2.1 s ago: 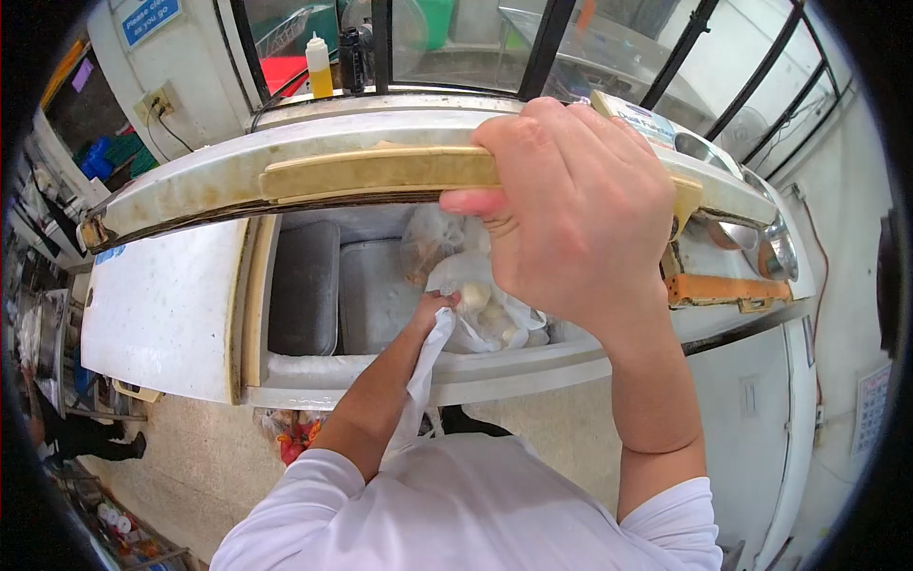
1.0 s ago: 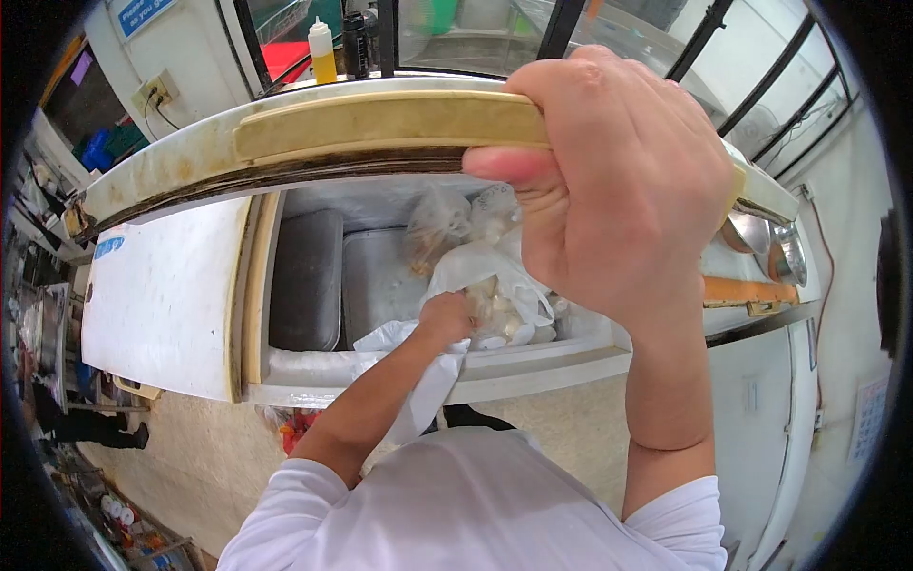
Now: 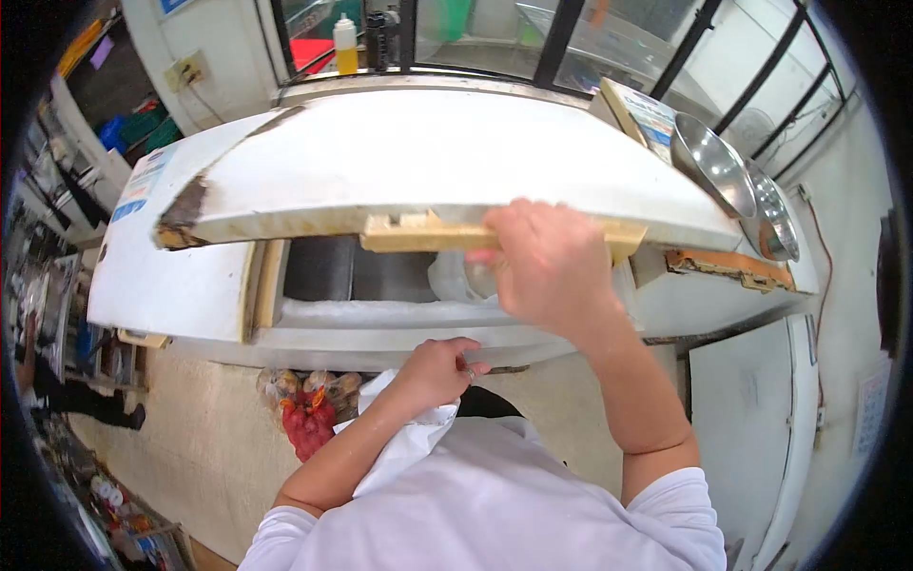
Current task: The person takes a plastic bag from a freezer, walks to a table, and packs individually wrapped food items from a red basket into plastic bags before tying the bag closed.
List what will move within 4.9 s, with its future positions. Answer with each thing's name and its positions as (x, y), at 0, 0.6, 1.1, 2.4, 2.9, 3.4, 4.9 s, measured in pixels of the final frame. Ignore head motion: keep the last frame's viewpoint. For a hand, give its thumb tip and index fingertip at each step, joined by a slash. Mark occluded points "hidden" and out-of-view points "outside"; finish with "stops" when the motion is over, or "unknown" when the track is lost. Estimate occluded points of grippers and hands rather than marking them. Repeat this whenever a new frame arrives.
white chest freezer lid: (435, 160) (450, 257) hidden hidden hidden hidden hidden
white plastic bag: (407, 435) (447, 543) outside outside outside hidden hidden
left hand: (488, 369)/(476, 351) (459, 467)/(440, 454) outside outside unknown
right hand: (483, 250)/(503, 237) (466, 389)/(464, 370) (389, 558)/(390, 560) unknown

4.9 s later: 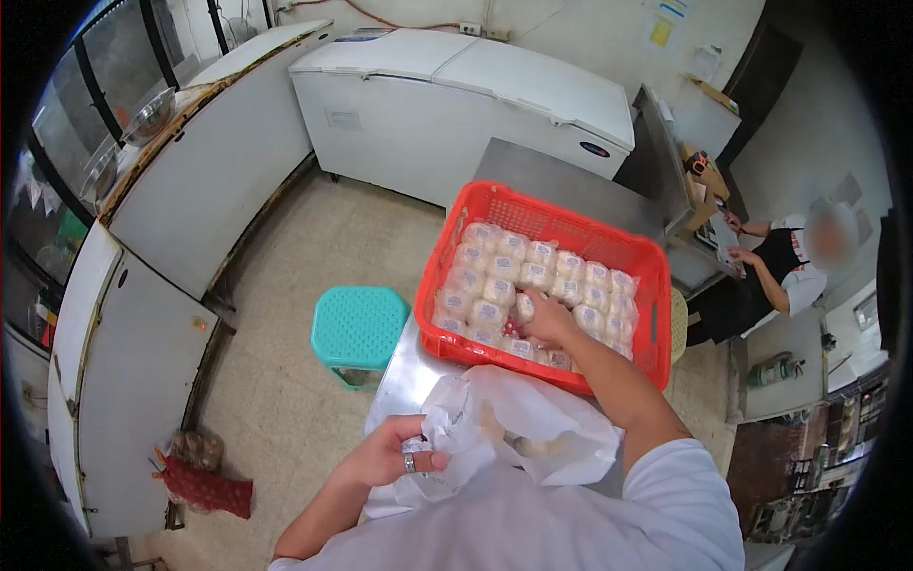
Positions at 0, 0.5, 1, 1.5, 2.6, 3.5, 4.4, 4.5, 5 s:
white plastic bag: (399, 492) (418, 512) (411, 519) (407, 517) (405, 480) (406, 503) (433, 470) (436, 465) (426, 460)
white plastic bag: (514, 435) (498, 474) (514, 451) (510, 447) (504, 427) (498, 441) (520, 411) (523, 408) (516, 404)
handful of wrapped buns: (531, 307) (509, 411) (515, 449) (493, 437) (492, 410) hidden hidden hidden hidden
handful of wrapped buns: (551, 283) (551, 283) (551, 283) (538, 285) (537, 303) (507, 432) hidden hidden hidden
left hand: (445, 465)/(451, 450) (393, 474)/(447, 449) (395, 473)/(442, 450) (401, 484)/(433, 470) (406, 440)/(433, 425) (357, 446)/(430, 426) (420, 433)/(451, 434) (426, 425)/(456, 428) (415, 421)/(448, 421)
right hand: (523, 336)/(532, 293) (496, 441)/(514, 385) (556, 437)/(544, 417) (530, 317)/(537, 272) (527, 312)/(539, 281) (557, 480)/(552, 431) (544, 278)/(554, 247) (545, 279)/(555, 251) (530, 287)/(550, 258)

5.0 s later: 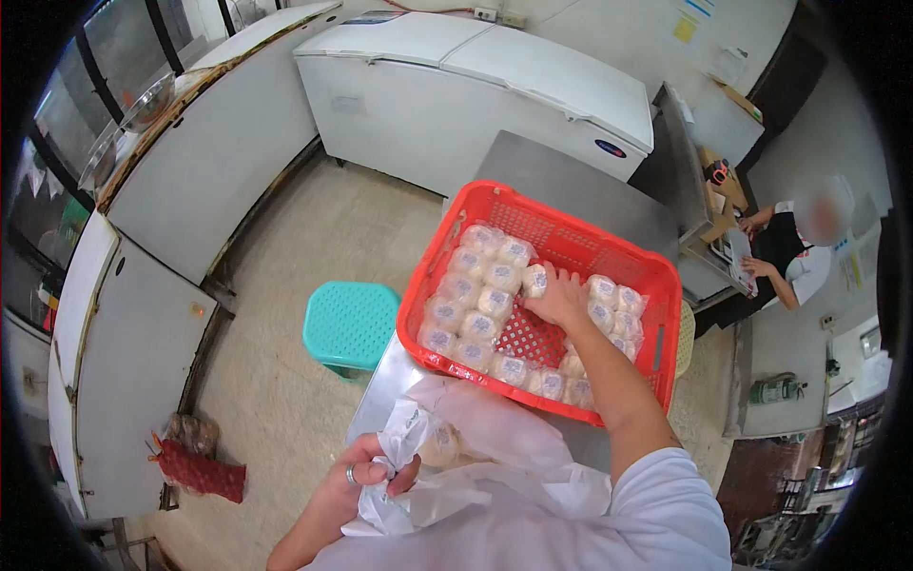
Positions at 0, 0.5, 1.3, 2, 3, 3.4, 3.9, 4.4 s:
white plastic bag: (388, 507) (376, 538) (369, 532) (388, 527) (380, 542) (393, 552) outside outside
white plastic bag: (492, 450) (431, 550) outside (480, 526) outside (501, 529) outside outside
handful of wrapped buns: (545, 284) (553, 329) (459, 481) (457, 461) hidden hidden hidden hidden
handful of wrapped buns: (528, 375) (528, 375) (528, 375) (522, 373) (446, 452) (470, 466) (563, 532) hidden
left hand: (376, 470)/(416, 464) (359, 505)/(408, 480) (319, 474)/(400, 458) (346, 473)/(418, 450) (344, 495)/(413, 461) (370, 505)/(425, 478) outside/(503, 567) outside
right hand: (529, 301)/(553, 269) (560, 331)/(546, 302) (573, 452)/(578, 439) (506, 379)/(517, 366) (464, 478)/(471, 436) (572, 506)/(582, 498) (687, 529)/(683, 520) (560, 552)/(562, 532)

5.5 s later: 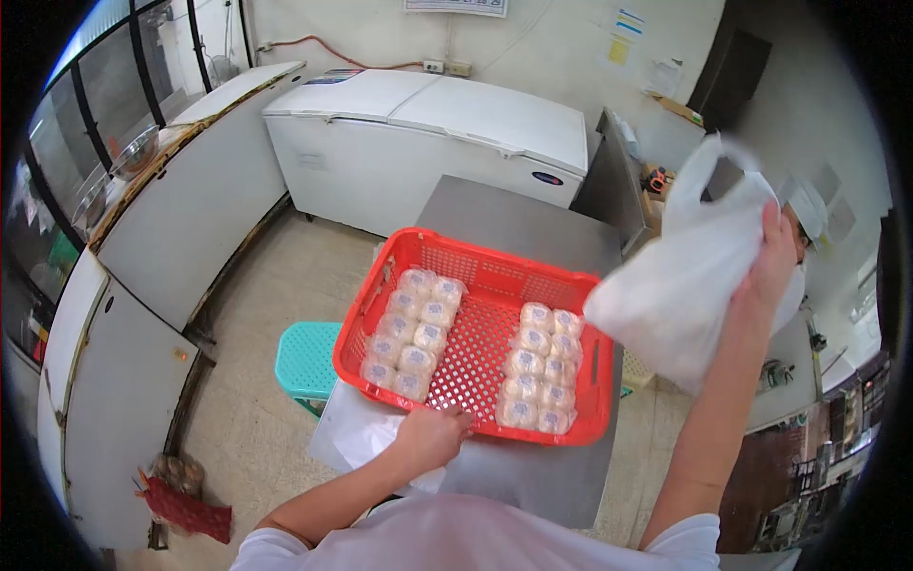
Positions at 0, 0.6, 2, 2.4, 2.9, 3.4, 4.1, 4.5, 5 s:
white plastic bag: (382, 450) (423, 473) outside outside (258, 524) (318, 463) (369, 488) (397, 473) (380, 485)
white plastic bag: (685, 285) (507, 225) (489, 254) stops
left hand: (470, 434)/(464, 421) (442, 441)/(436, 422) outside outside (228, 522)/(232, 515) (265, 418)/(273, 416) (355, 485)/(354, 468) (318, 460)/(304, 431) (323, 484)/(325, 467)
right hand: (770, 201)/(760, 203) (539, 214)/(545, 223) (249, 565)/(251, 560) outside (282, 514)/(282, 510) (407, 492)/(415, 452) (368, 472)/(364, 461) (497, 438)/(490, 433) (438, 457)/(436, 452)

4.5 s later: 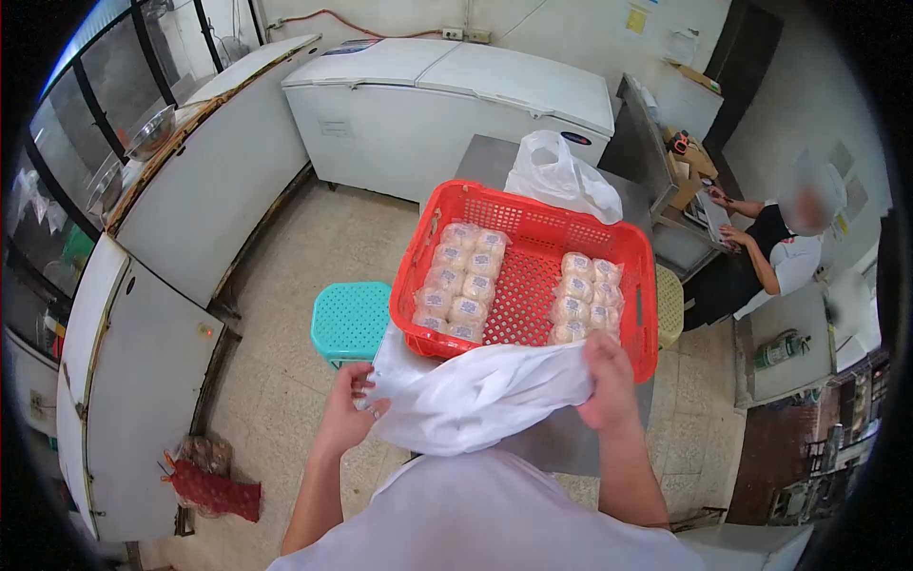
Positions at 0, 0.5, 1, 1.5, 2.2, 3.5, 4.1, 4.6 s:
white plastic bag: (478, 397) (459, 414) (426, 420) (430, 411) (420, 398) (452, 376) (487, 397) (496, 412)
handful of wrapped buns: (474, 300) (474, 300) (470, 303) (503, 328) (452, 425) (456, 382) hidden hidden
handful of wrapped buns: (488, 253) (488, 253) (488, 253) (488, 253) (488, 253) (487, 271) (564, 317) (474, 410)
left hand: (383, 400)/(368, 368) (392, 424)/(393, 404) (387, 448)/(395, 429) (397, 443)/(399, 427) (420, 367)/(425, 366) (383, 407)/(375, 400) (415, 389)/(420, 401) (439, 397)/(450, 409)
right hand: (582, 344)/(575, 340) (523, 372)/(519, 369) (475, 322)/(472, 296) (502, 349)/(501, 317) (458, 420)/(426, 402) (478, 290)/(489, 252) (616, 314)/(571, 275) (463, 426)/(476, 388)

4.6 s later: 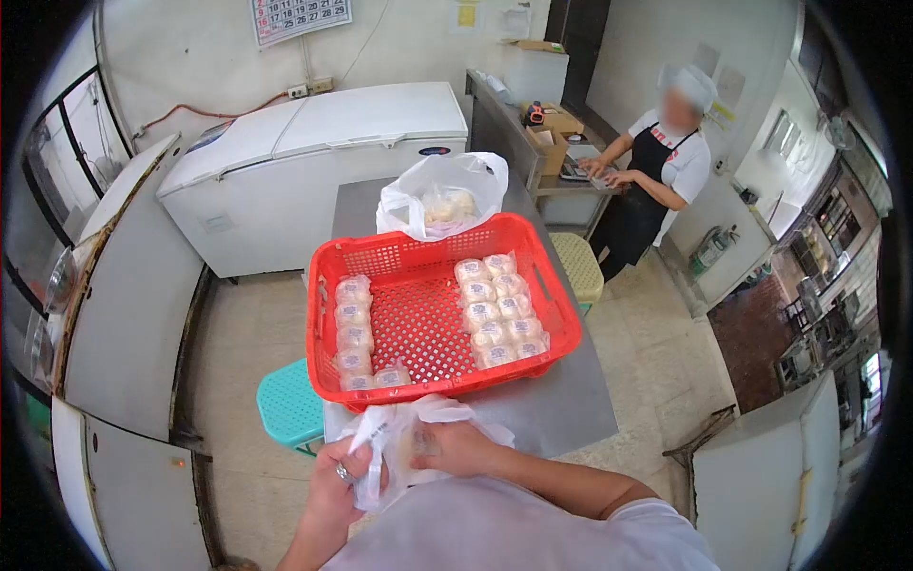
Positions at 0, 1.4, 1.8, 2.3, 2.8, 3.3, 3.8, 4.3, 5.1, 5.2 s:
white plastic bag: (421, 443) (410, 442) (397, 434) (395, 436) (401, 461) (371, 447) (360, 445) (331, 433) (336, 456) (343, 453)
handful of wrapped buns: (354, 350) (353, 353) (360, 360) (414, 354) (445, 343) (414, 445) hidden hidden hidden hidden
handful of wrapped buns: (352, 303) (352, 303) (352, 303) (352, 303) (352, 303) (352, 303) (352, 303) (357, 319) (407, 447) (416, 463)
left hand: (363, 450)/(381, 455) (369, 477)/(373, 453) (349, 466)/(355, 450) (335, 476)/(351, 476) (327, 475)/(347, 455) (293, 484)/(349, 421) (270, 501)/(323, 446) (272, 481)/(303, 439) (249, 459)/(323, 408) (240, 457)/(317, 411)
right hand: (418, 461)/(414, 424) (357, 372)/(338, 358) (365, 369)/(348, 342) (419, 367)/(401, 331) (433, 345)/(422, 319) (431, 463)/(396, 429) (364, 339)/(361, 325) (355, 334)/(350, 300) (405, 453)/(376, 425) (418, 473)/(386, 436)

